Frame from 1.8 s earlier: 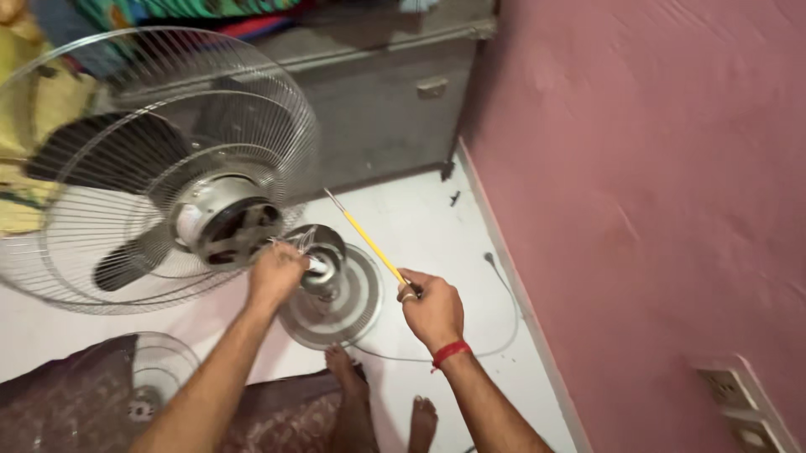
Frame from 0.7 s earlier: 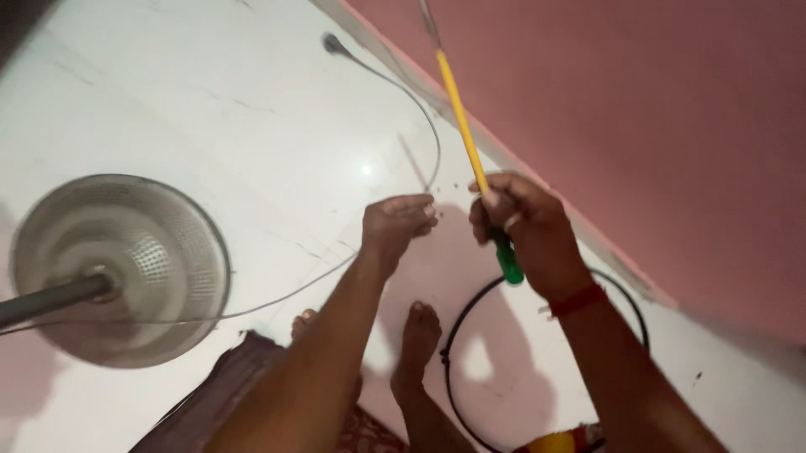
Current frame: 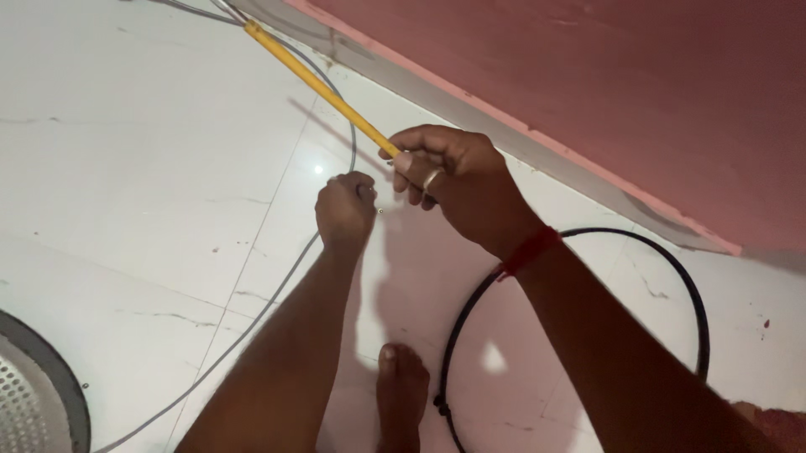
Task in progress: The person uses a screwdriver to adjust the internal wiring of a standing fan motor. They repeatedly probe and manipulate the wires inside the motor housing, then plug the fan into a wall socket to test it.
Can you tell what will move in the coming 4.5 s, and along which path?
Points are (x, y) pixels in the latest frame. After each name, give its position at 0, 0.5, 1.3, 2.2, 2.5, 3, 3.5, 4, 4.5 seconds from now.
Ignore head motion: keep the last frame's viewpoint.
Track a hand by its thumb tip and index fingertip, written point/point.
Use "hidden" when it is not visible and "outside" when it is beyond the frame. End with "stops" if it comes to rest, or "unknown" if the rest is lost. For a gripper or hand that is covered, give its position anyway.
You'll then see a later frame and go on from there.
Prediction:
yellow screwdriver with green handle: (346, 111) (269, 146) hidden hidden hidden hidden hidden hidden hidden
standing fan with wire guard: (25, 400) (25, 400) (25, 400) (25, 400) (25, 400) (25, 400) (25, 400) outside outside
small metal screw: (377, 209) (332, 230) hidden hidden hidden hidden hidden hidden hidden
left hand: (363, 188)/(369, 186) (314, 193)/(325, 190) unknown
right hand: (406, 159)/(386, 154) (363, 216)/(345, 205) unknown

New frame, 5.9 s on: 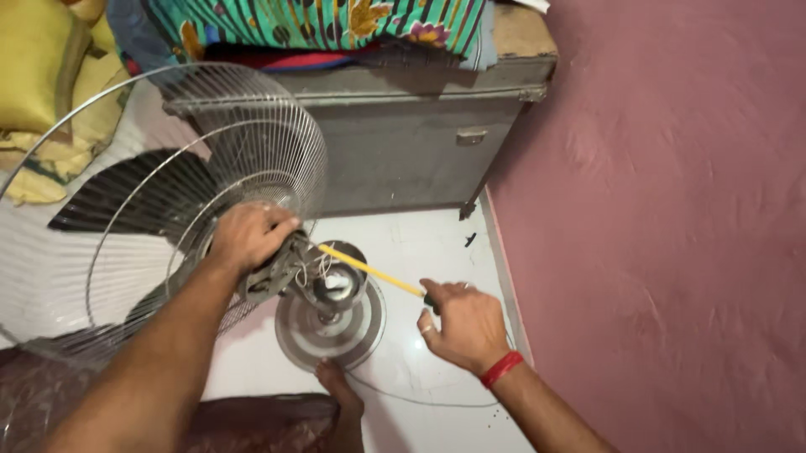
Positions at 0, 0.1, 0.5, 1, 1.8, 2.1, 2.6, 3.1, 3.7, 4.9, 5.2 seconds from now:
yellow screwdriver with green handle: (375, 273) (373, 271) (380, 265) (381, 259) (394, 247) (395, 253) (396, 249) (390, 254) (391, 255) (395, 267) (388, 266)
standing fan with wire guard: (249, 252) (246, 251) (247, 248) (241, 243) (241, 232) (243, 241) (251, 248) (249, 245) (251, 241) stops
left hand: (293, 223)/(294, 220) (301, 229)/(292, 225) (296, 238)/(300, 227) (294, 239)/(301, 225) (291, 223)/(291, 212) (285, 229)/(286, 219) (300, 235)/(300, 225) (299, 235)/(298, 224) (278, 246)/(295, 214) (275, 231)/(290, 204) (279, 232)/(292, 209)
right hand: (428, 311)/(421, 284) (432, 306)/(419, 281) (426, 296)/(420, 269) (436, 287)/(432, 273) (456, 262)/(449, 252) (456, 268)/(454, 247) (449, 271)/(448, 251) (450, 274)/(445, 263) (450, 273)/(446, 272) (446, 303)/(451, 283) (442, 279)/(447, 295)

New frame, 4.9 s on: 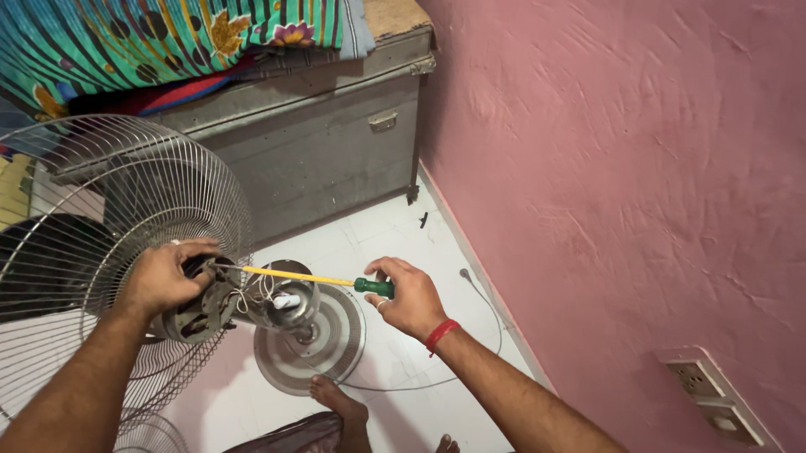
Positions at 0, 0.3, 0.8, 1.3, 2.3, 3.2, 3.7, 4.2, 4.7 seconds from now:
left hand: (203, 280)/(215, 252) (209, 281)/(218, 257) (209, 276)/(214, 259) (209, 275)/(217, 254) (208, 276)/(216, 243) (210, 282)/(221, 245) (221, 292)/(208, 231) (225, 292)/(214, 236) (224, 295)/(214, 237)
right hand: (367, 297)/(368, 278) (363, 277)/(375, 291) (352, 284)/(370, 290) (348, 289)/(365, 283) (347, 285)/(365, 296) (347, 307)/(366, 311) (357, 295)/(364, 280) (356, 281)/(365, 293) (360, 292)/(363, 278)

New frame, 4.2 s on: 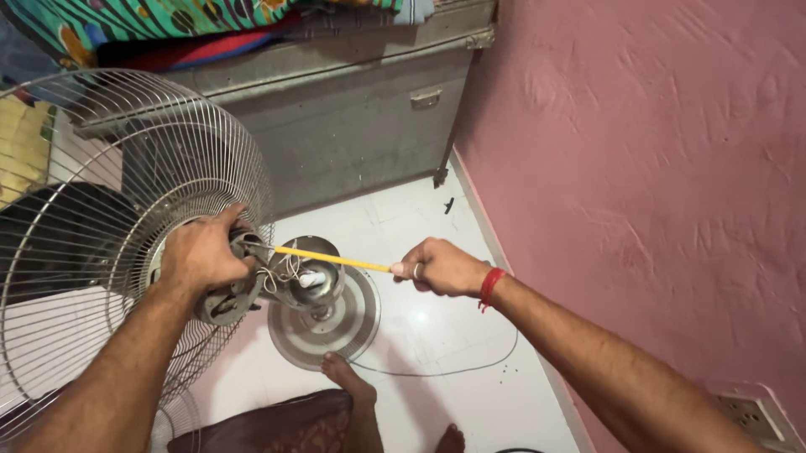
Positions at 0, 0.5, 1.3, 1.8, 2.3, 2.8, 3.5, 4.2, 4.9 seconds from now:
yellow screwdriver with green handle: (341, 260) (339, 261) (358, 320) (319, 315) (317, 312) (312, 313) (314, 304) stops
left hand: (249, 267)/(240, 205) (248, 270)/(240, 207) (214, 237)/(223, 207) (198, 299)/(188, 243) (190, 297)/(191, 245) (188, 292)/(190, 240) (189, 294)/(189, 241) (221, 290)/(194, 232) (217, 275)/(204, 226)
right hand: (392, 269)/(398, 282) (395, 282)/(398, 266) (405, 337)/(403, 328) (358, 335)/(358, 326) (361, 336)/(360, 325) (357, 336)/(357, 327) (361, 320)/(361, 317) (366, 317)/(364, 333) (361, 326)/(359, 318)

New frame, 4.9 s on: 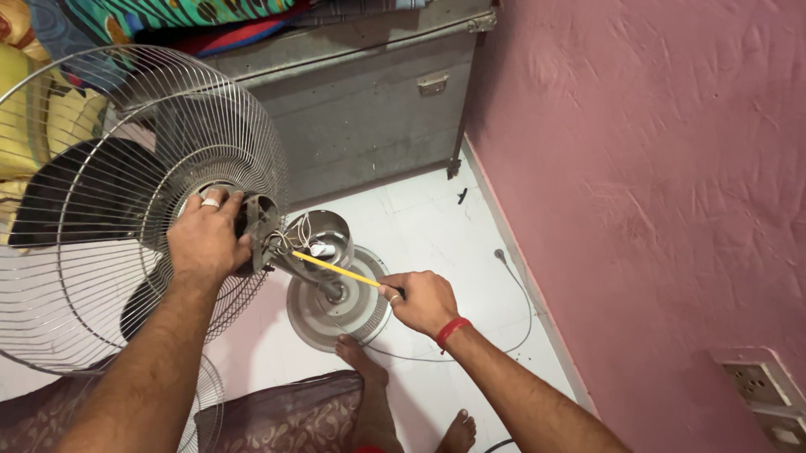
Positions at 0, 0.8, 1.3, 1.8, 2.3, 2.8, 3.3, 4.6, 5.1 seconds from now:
yellow screwdriver with green handle: (341, 272) (340, 270) (342, 273) (340, 275) (327, 284) (328, 279) (327, 279) (330, 275) (331, 273)
left hand: (248, 239)/(236, 192) (251, 238)/(240, 191) (251, 241)/(241, 196) (233, 229)/(241, 205) (242, 264)/(236, 199) (243, 261)/(238, 200) (245, 255)/(251, 229) (228, 252)/(235, 235) (228, 255)/(237, 237)
right hand: (381, 288)/(380, 282) (382, 292)/(380, 284) (386, 285)/(385, 286) (393, 295)/(392, 292) (379, 300)/(379, 294) stops

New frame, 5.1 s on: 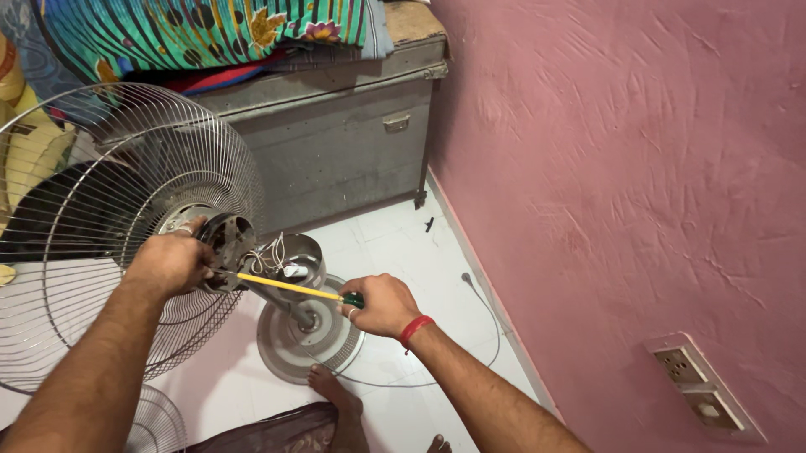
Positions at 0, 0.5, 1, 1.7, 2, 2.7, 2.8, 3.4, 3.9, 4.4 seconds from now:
yellow screwdriver with green handle: (295, 288) (294, 289) (293, 288) (290, 298) (287, 298) (288, 300) (290, 300) (288, 299) (301, 303) (323, 286)
left hand: (202, 278)/(212, 261) (203, 283)/(218, 251) (204, 281)/(209, 269) (198, 284)/(218, 235) (180, 260)/(215, 222) (212, 222)/(210, 224) (216, 229)/(214, 213) (217, 219)/(216, 223) (211, 220)/(212, 222) (220, 277)/(220, 215)
right hand: (342, 311)/(342, 297) (342, 308)/(348, 303) (334, 307)/(345, 305) (331, 317)/(336, 311) (331, 326)/(334, 312) (327, 322)/(339, 330) (328, 319)/(340, 334) (329, 328)/(334, 316) (335, 313)/(332, 330) (349, 308)/(350, 318)

